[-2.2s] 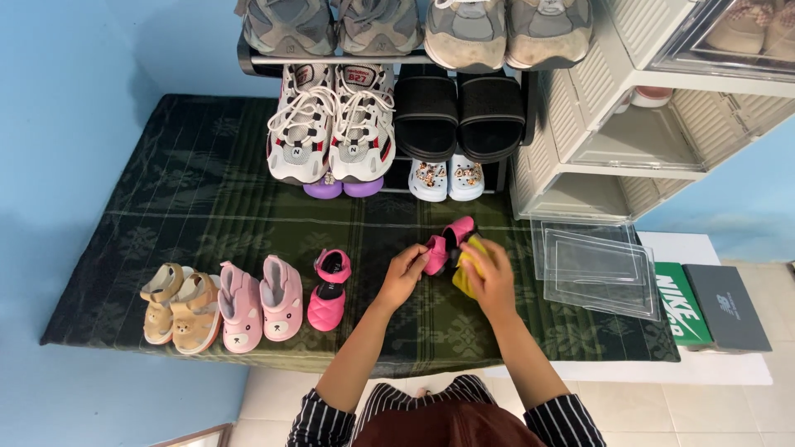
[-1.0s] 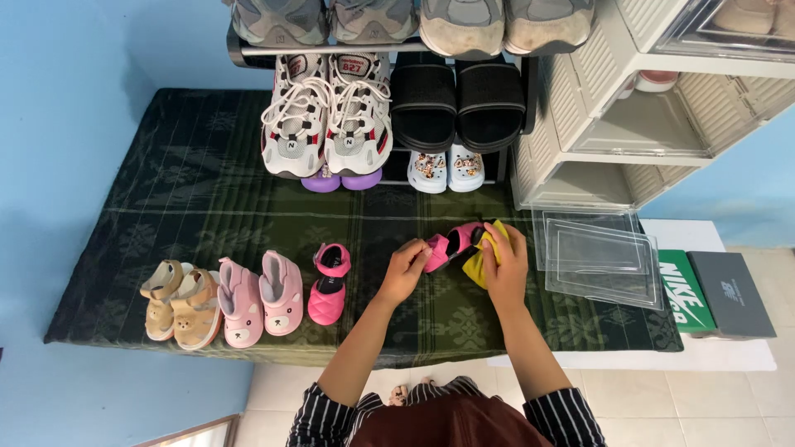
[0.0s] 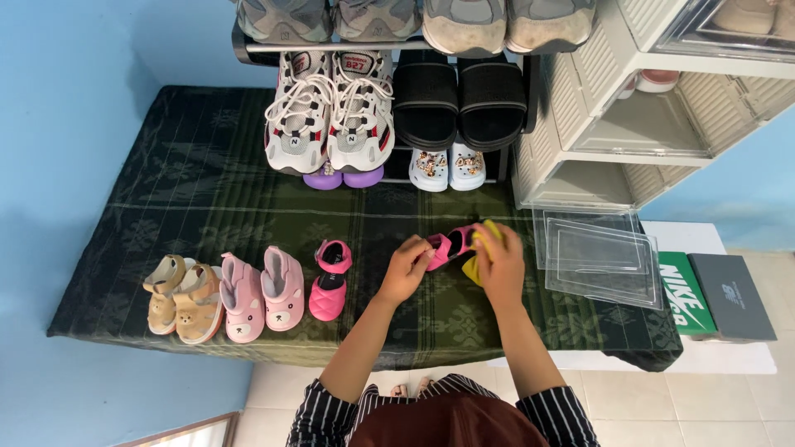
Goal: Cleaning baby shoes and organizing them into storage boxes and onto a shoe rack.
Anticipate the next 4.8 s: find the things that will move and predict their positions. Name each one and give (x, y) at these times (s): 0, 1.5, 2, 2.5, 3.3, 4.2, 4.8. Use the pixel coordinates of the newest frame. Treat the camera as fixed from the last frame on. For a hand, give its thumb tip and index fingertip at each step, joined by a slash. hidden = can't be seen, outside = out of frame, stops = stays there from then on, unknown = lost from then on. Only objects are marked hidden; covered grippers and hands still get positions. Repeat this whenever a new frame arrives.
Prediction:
hot pink baby shoe: (450, 246) (617, 201) (615, 175) (609, 173) (602, 174) (606, 167) (609, 162)
left hand: (432, 251)/(430, 254) (564, 249)/(574, 229) (578, 243)/(588, 227) (564, 241)/(574, 227) (563, 244)/(576, 230) (569, 248)/(584, 234) (498, 268)/(509, 255)
right hand: (478, 242)/(477, 226) (625, 237)/(636, 223) (622, 185)/(619, 174) (619, 190)/(611, 180) (617, 195)/(605, 184) (593, 166)/(590, 159) (574, 258)/(572, 246)

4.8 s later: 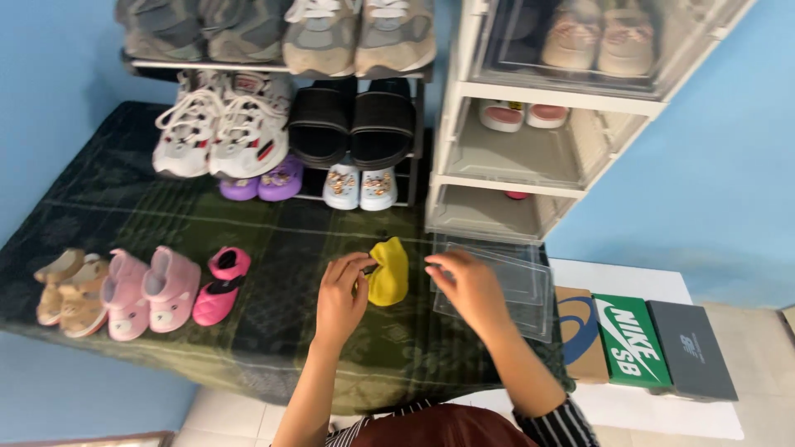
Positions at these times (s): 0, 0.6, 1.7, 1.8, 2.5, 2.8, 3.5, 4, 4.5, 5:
hot pink baby shoe: (221, 287) (230, 278) (352, 248) stops
yellow cleaning cloth: (388, 272) (390, 269) (384, 266) (383, 266) (363, 273) (359, 270) (377, 277) stops
left hand: (360, 275)/(369, 263) (227, 304)/(212, 282) (350, 269)/(338, 253) (353, 271)/(342, 255) (347, 289)/(337, 247) (351, 289)/(345, 252) (352, 290)/(344, 253) (350, 290)/(343, 255) (347, 290)/(339, 254) (318, 260)/(327, 239)
right hand: (428, 270)/(430, 259) (365, 293)/(367, 273) (363, 269)/(368, 250) (364, 269)/(366, 252) (345, 267)/(345, 252) (342, 276)/(339, 265) (360, 266)/(362, 254) stops

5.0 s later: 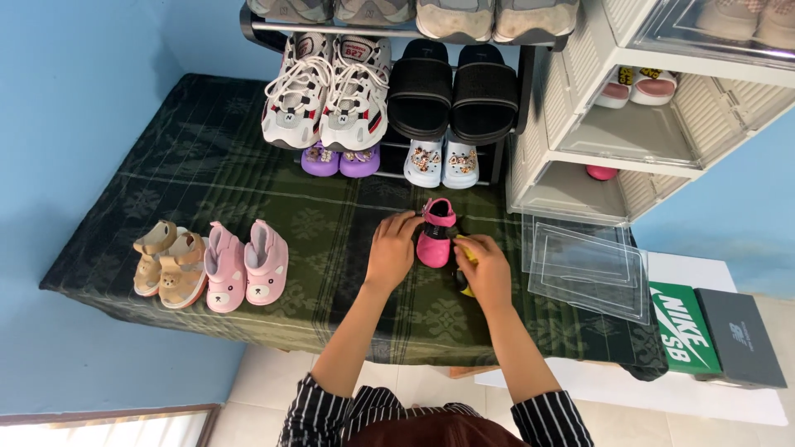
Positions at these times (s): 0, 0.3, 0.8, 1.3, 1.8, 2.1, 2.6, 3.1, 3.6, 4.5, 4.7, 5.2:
hot pink baby shoe: (436, 233) (434, 233) (423, 237) (422, 252) (420, 255) (420, 256) (415, 255) (410, 240) (404, 237) (413, 244) (410, 250) (420, 245)
yellow cleaning cloth: (466, 261) (453, 257) (449, 255) (458, 264) (458, 258) (464, 270) (448, 263) (390, 260) (411, 266) (452, 249) (443, 267) (454, 248)
left hand: (408, 240)/(420, 218) (416, 217)/(435, 204) (415, 235)/(407, 224) (411, 273)/(398, 259) (406, 280)/(398, 265) (407, 279)/(400, 267) (400, 271)/(392, 258) (389, 253)/(384, 248) (381, 248)/(382, 240) (406, 275)/(402, 261) (410, 280)/(388, 247) (394, 272)/(392, 244)
right hand: (455, 250)/(457, 241) (441, 260)/(442, 250) (440, 256)/(440, 244) (448, 254)/(454, 239) (451, 246)/(455, 231) (456, 236)/(457, 227) (439, 255)/(450, 239) (393, 277)/(386, 264) (402, 271)/(399, 251) (441, 228)/(444, 216) (423, 234)/(424, 221) (440, 224)/(445, 213)

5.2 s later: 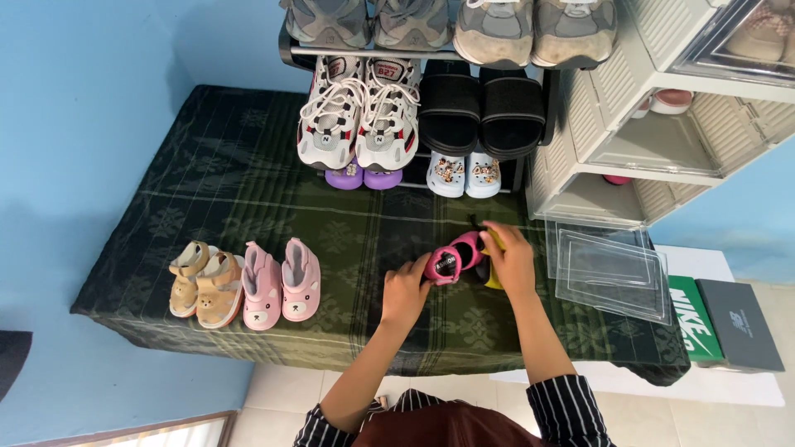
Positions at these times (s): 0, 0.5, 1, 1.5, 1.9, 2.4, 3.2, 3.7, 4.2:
hot pink baby shoe: (455, 257) (452, 248) (451, 253) (457, 259) (463, 264) (449, 269) (440, 278) (443, 271) (430, 268)
yellow cleaning cloth: (493, 261) (496, 257) (488, 256) (494, 267) (503, 271) (464, 264) (464, 277) (481, 276) (503, 255)
left hand: (430, 284)/(427, 257) (434, 265)/(426, 246) (441, 263)/(425, 246) (442, 269)/(439, 243) (458, 281)/(445, 246) (456, 284)/(449, 252) (448, 294)/(443, 259) (442, 291)/(439, 259) (404, 249)/(412, 250)
right hand: (478, 237)/(481, 227) (487, 238)/(492, 226) (482, 236)/(489, 219) (482, 248)/(484, 233) (503, 246)/(510, 234) (458, 278)/(459, 261) (453, 267)/(455, 254) (459, 255)/(460, 244) (446, 294)/(448, 269)

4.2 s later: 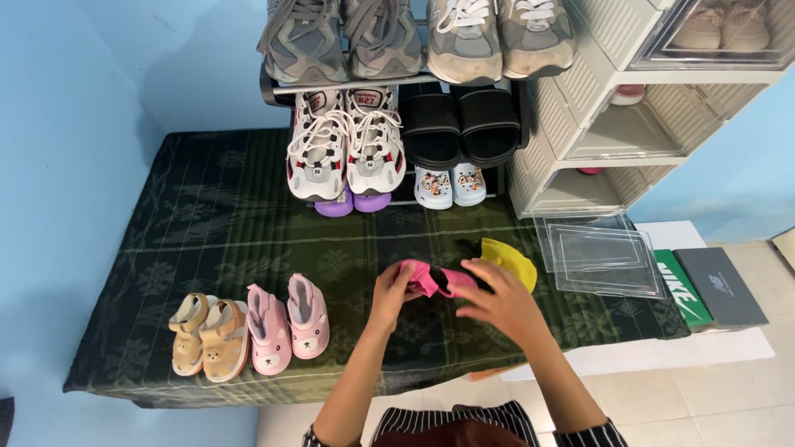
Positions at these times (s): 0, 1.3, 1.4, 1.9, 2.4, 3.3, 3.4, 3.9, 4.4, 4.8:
hot pink baby shoe: (437, 281) (578, 188) (565, 187) (554, 186) hidden hidden hidden hidden hidden hidden
left hand: (408, 266)/(415, 265) (579, 199)/(574, 172) (568, 199)/(558, 174) (559, 193)/(540, 174) (547, 184)/(540, 179) (558, 199)/(557, 185) (570, 205)/(569, 184) (550, 242)/(545, 213) (350, 317)/(344, 305) (211, 322)/(191, 315)
right hand: (459, 305)/(458, 280) (628, 201)/(621, 187) (624, 204)/(614, 189) (602, 194)/(588, 181) (569, 192)/(570, 184) (578, 201)/(574, 200) (595, 203)/(590, 182) (579, 239)/(574, 205) (423, 292)/(417, 274) (307, 317)/(299, 303)

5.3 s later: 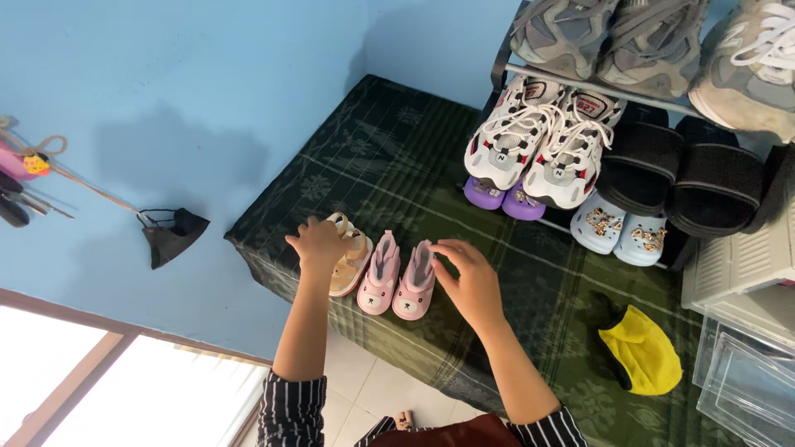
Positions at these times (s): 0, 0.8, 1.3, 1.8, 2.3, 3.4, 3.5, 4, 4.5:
tan bear baby sandal: (333, 228) (389, 211) (541, 279) (546, 307) (553, 315) outside outside outside outside
tan bear baby sandal: (352, 262) (419, 241) (558, 323) (573, 330) (590, 335) outside outside outside outside
left hand: (348, 238)/(330, 232) (395, 219)/(389, 211) (546, 289)/(538, 285) (524, 313)/(517, 295) (534, 344)/(536, 306) outside outside outside outside
right hand: (432, 262)/(432, 248) (501, 283)/(501, 270) (550, 368)/(589, 324) (559, 363)/(590, 336) (577, 368)/(605, 338) outside outside outside outside

